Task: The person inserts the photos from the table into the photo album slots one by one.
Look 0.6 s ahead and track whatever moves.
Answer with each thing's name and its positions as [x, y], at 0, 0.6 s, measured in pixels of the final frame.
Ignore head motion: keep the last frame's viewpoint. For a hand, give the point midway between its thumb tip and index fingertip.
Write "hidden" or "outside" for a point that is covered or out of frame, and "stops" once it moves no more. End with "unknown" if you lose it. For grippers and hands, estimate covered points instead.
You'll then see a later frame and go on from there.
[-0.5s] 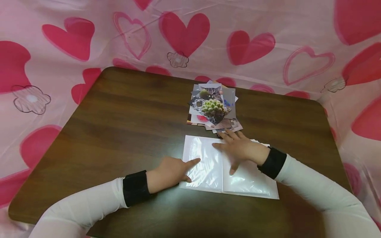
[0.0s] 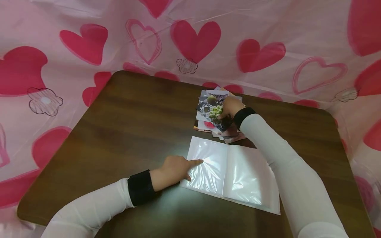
photo of green succulent: [214, 110] [224, 105]
left hand: [194, 173] [209, 176]
right hand: [220, 118] [232, 110]

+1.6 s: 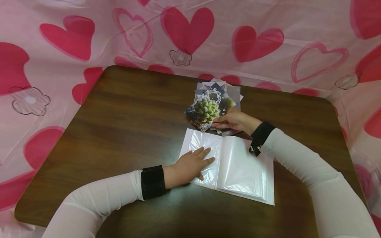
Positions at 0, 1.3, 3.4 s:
photo of green succulent: [209, 109] [207, 128] [202, 158]
left hand: [207, 170] [209, 183] [208, 184]
right hand: [212, 120] [213, 109] [208, 134]

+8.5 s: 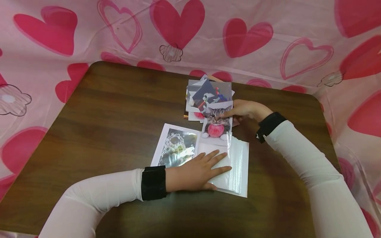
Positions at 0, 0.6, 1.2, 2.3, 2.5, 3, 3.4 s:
photo album with clear sleeves: [198, 159] [198, 159] [198, 159] [204, 156] [207, 156] stops
photo of green succulent: [178, 149] [178, 149] [178, 149] [185, 152] [188, 152] [188, 150] hidden
photo of cat with pink heart: [217, 124] [214, 140] [213, 154] [222, 154] [225, 154] hidden hidden
left hand: [222, 180] [218, 185] [218, 184] [231, 190] [234, 191] [203, 173] [179, 175]
right hand: [221, 116] [217, 118] [217, 134] [227, 132] [231, 131] [210, 116] [215, 98]

